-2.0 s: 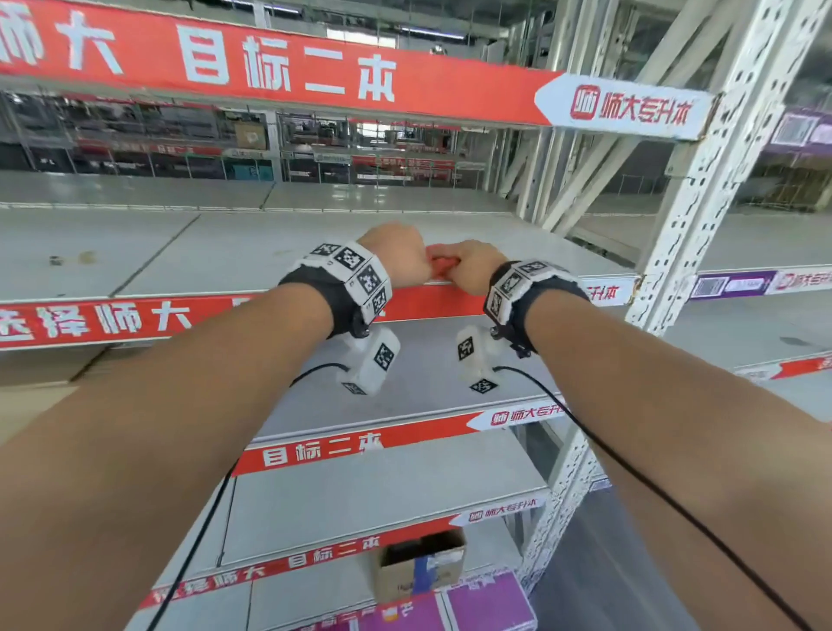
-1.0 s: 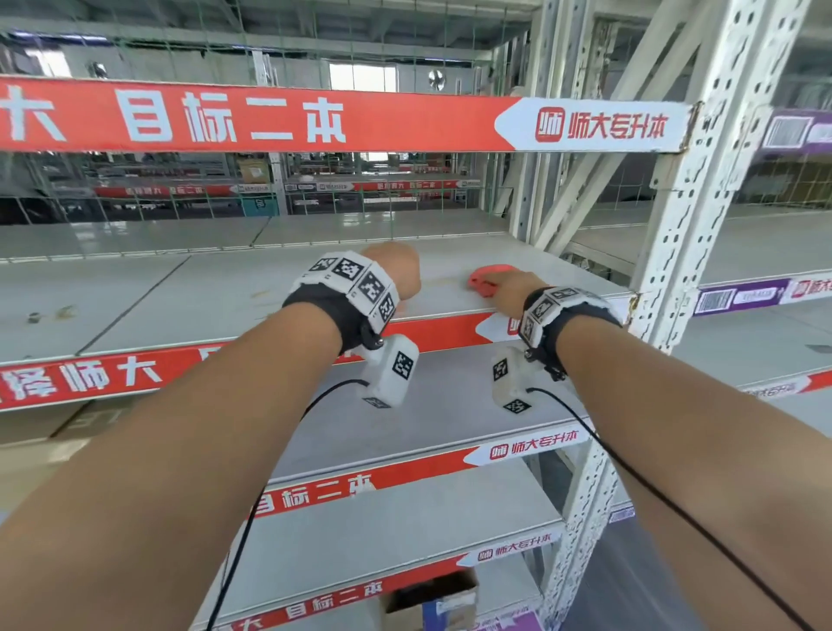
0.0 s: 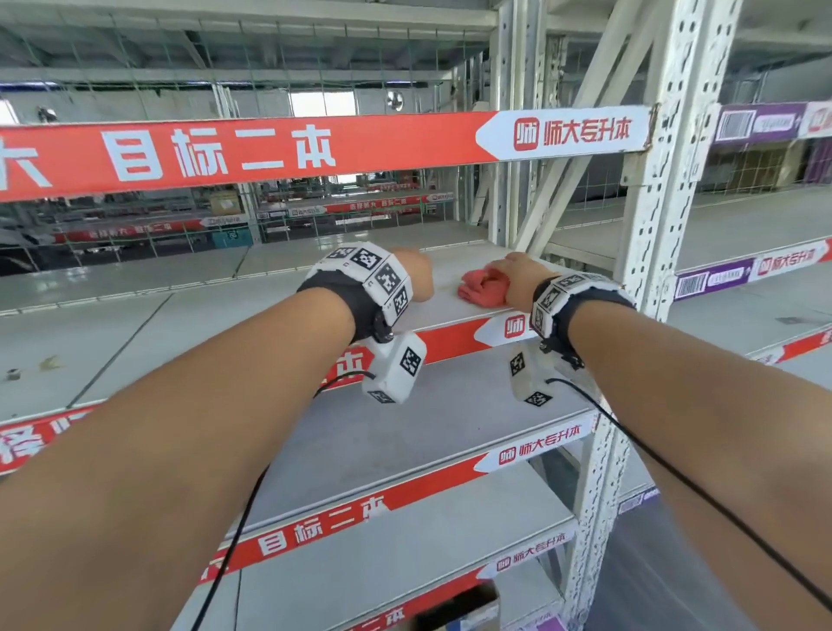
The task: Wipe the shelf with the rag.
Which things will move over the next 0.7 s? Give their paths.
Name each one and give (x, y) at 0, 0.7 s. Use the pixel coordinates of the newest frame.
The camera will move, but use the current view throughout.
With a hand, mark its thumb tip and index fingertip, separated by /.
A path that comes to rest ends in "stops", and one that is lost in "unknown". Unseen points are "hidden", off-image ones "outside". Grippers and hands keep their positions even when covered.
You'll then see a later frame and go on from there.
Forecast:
red rag: (482, 288) (532, 285)
left hand: (425, 282)/(413, 288) (516, 282)/(515, 280)
right hand: (505, 290)/(493, 269) (580, 255)/(577, 260)

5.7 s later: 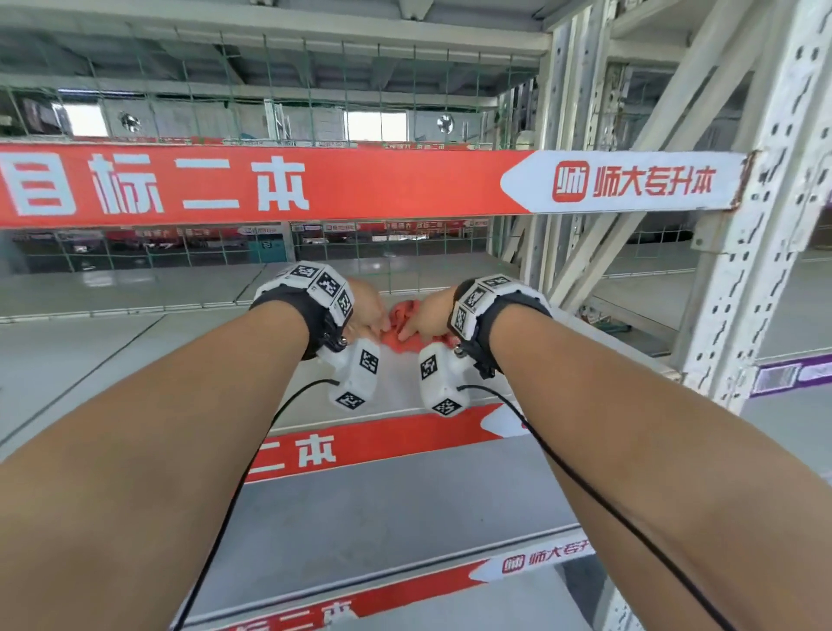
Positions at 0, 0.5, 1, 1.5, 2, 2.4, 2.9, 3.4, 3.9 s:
red rag: (406, 327) (541, 343) (502, 357) (258, 395) (282, 412) (470, 379) (459, 379) (264, 403) (110, 420)
left hand: (385, 332)/(383, 331) (464, 362)/(461, 357) (410, 381)/(425, 372) (179, 385)/(211, 373) (249, 395)/(264, 375) (353, 413)/(362, 397) (344, 423)/(360, 414) (138, 438)/(139, 448) (49, 428)/(66, 414)
right hand: (403, 335)/(402, 337) (551, 364)/(545, 355) (514, 371)/(516, 354) (246, 406)/(275, 405) (289, 423)/(279, 420) (483, 407)/(494, 397) (482, 409)/(488, 395) (265, 415)/(283, 408) (106, 446)/(133, 446)

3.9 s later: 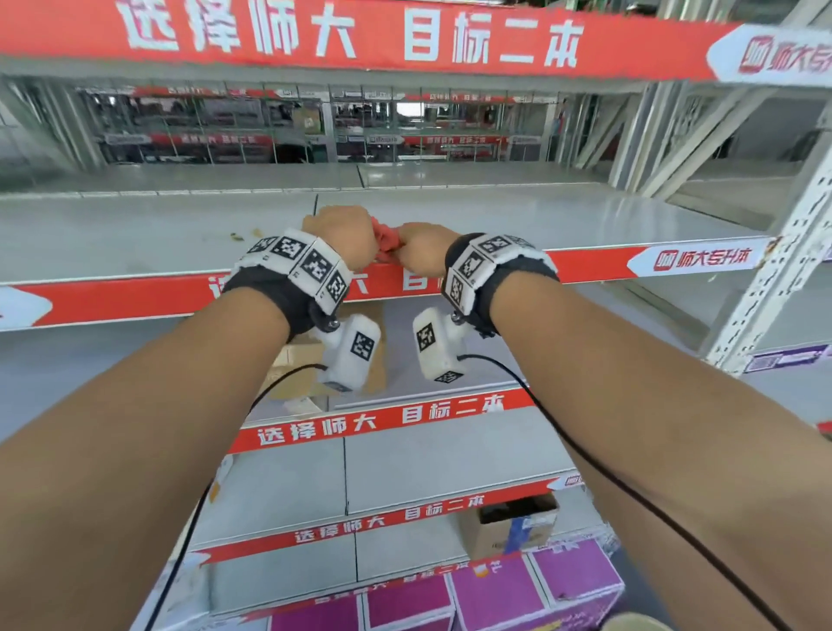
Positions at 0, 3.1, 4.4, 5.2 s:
red rag: (386, 239) (418, 214) (434, 222) (439, 219)
left hand: (361, 238)/(356, 234) (393, 220)/(389, 223) (327, 205)/(354, 205) (297, 232)/(301, 240)
right hand: (393, 254)/(392, 263) (487, 185)/(486, 186) (432, 238)/(423, 228) (431, 231)/(433, 221)

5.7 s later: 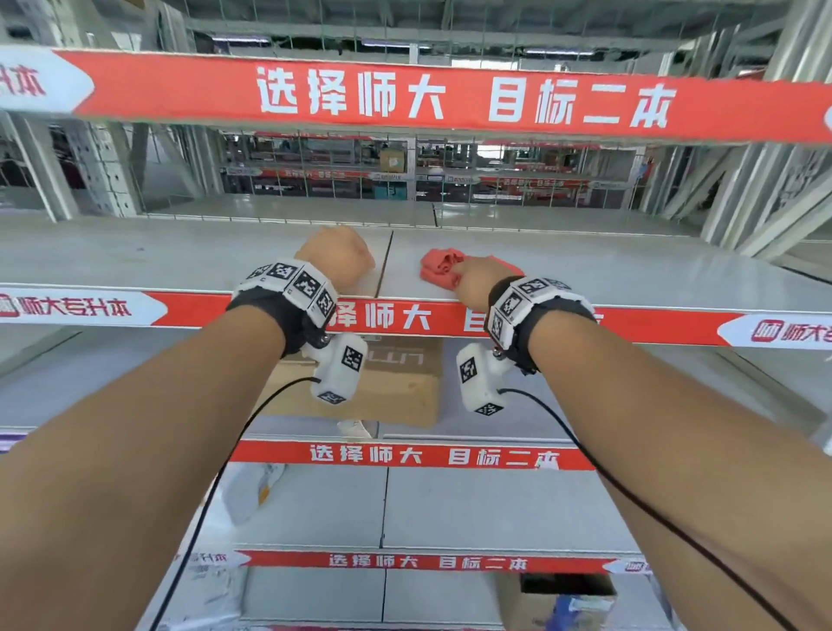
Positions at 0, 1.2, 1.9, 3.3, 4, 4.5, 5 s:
red rag: (446, 267) (313, 268) (298, 255) (338, 255) (377, 256) (323, 247) (275, 239)
left hand: (356, 256)/(359, 263) (239, 272)/(258, 275) (201, 260)/(194, 270) (319, 258)/(327, 253) (341, 266)/(339, 263) unknown
right hand: (469, 286)/(458, 288) (330, 284)/(336, 287) (298, 261)/(317, 261) (341, 273)/(347, 263) (406, 231)/(417, 229) (367, 227)/(364, 238) (351, 226)/(346, 228)

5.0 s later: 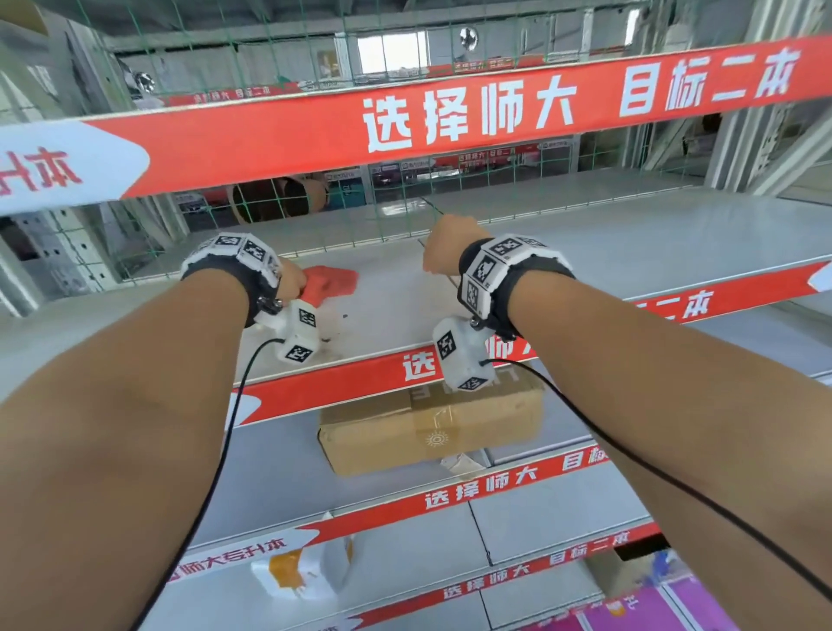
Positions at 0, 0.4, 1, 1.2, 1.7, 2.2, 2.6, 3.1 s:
red rag: (328, 284) (378, 298) (261, 342) (163, 370) (248, 357) (435, 324) (324, 348) (107, 387)
left hand: (295, 299)/(293, 295) (341, 314)/(361, 305) (245, 354)/(267, 328) (146, 379)/(177, 355) (149, 381)/(194, 347) (287, 396)/(305, 354) (192, 429)/(202, 376) outside
right hand: (437, 255)/(444, 261) (377, 295)/(391, 301) (244, 364)/(267, 356) (130, 401)/(171, 391) (274, 370)/(273, 363) (452, 342)/(436, 341) (321, 367)/(310, 359) (100, 418)/(112, 405)

